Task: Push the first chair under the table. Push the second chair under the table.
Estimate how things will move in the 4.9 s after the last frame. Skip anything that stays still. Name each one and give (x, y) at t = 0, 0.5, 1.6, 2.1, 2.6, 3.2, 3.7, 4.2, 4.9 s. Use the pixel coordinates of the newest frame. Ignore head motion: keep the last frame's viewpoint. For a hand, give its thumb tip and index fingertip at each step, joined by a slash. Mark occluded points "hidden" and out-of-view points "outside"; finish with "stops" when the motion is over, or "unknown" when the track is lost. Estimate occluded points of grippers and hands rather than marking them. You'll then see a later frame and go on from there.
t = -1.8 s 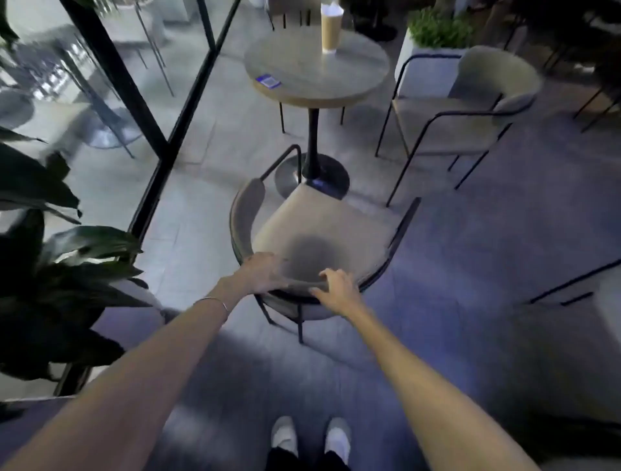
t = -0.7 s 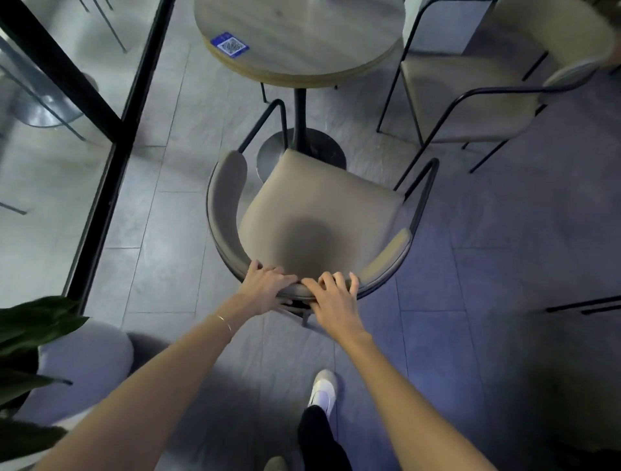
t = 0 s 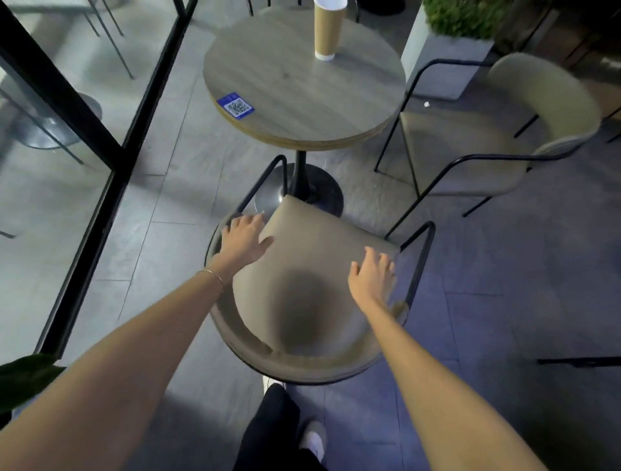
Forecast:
beige armchair with black metal frame: (310, 289) (306, 284) (300, 252) (313, 251) stops
beige armchair with black metal frame: (480, 141) (480, 141) (480, 141) (480, 141) (480, 141) (480, 141) (480, 141) (486, 142) (430, 144)
left hand: (274, 236)/(262, 211) (240, 223)/(238, 199) (223, 215)/(211, 199) (360, 147)/(342, 117) (571, 136)/(544, 104) (581, 108)/(549, 102) (569, 95)/(542, 103) (607, 99)/(590, 116) (543, 100)/(528, 110)
right hand: (356, 262)/(369, 248) (403, 296)/(424, 274) (387, 219)/(396, 191) (405, 152)/(423, 126) (598, 134)/(619, 100) (612, 97)/(608, 80) (576, 88)/(555, 81) (604, 98)/(584, 105) (542, 96)/(526, 101)

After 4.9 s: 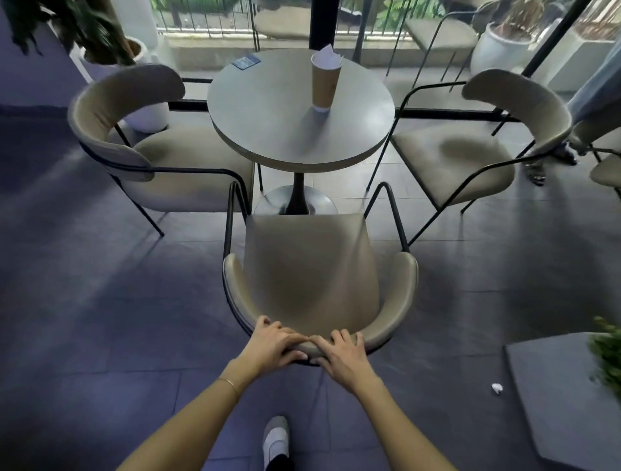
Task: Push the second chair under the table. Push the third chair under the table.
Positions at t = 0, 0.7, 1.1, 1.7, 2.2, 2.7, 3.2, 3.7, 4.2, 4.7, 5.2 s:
beige armchair with black metal frame: (312, 284) (316, 269) stops
beige armchair with black metal frame: (466, 155) (466, 155) (466, 155) (466, 155) (466, 155) (466, 155) (466, 155) (481, 144) (473, 138) (444, 133) (462, 115)
left hand: (306, 358)/(303, 349) (330, 279)/(313, 265) (442, 155)/(395, 146) (524, 121)/(476, 128) (510, 111)/(475, 127) (519, 114)/(500, 134) (556, 110)/(550, 130) (571, 109)/(551, 117) (547, 117)/(531, 121) (507, 126)/(492, 129) (461, 129)/(453, 134)
right hand: (317, 360)/(318, 346) (331, 292)/(342, 279) (447, 182)/(468, 160) (527, 131)/(531, 113) (519, 117)/(512, 105) (513, 111)/(495, 106) (551, 110)/(538, 116) (560, 104)/(548, 108) (535, 108)/(526, 113) (500, 117)/(488, 121) (446, 86)/(431, 80)

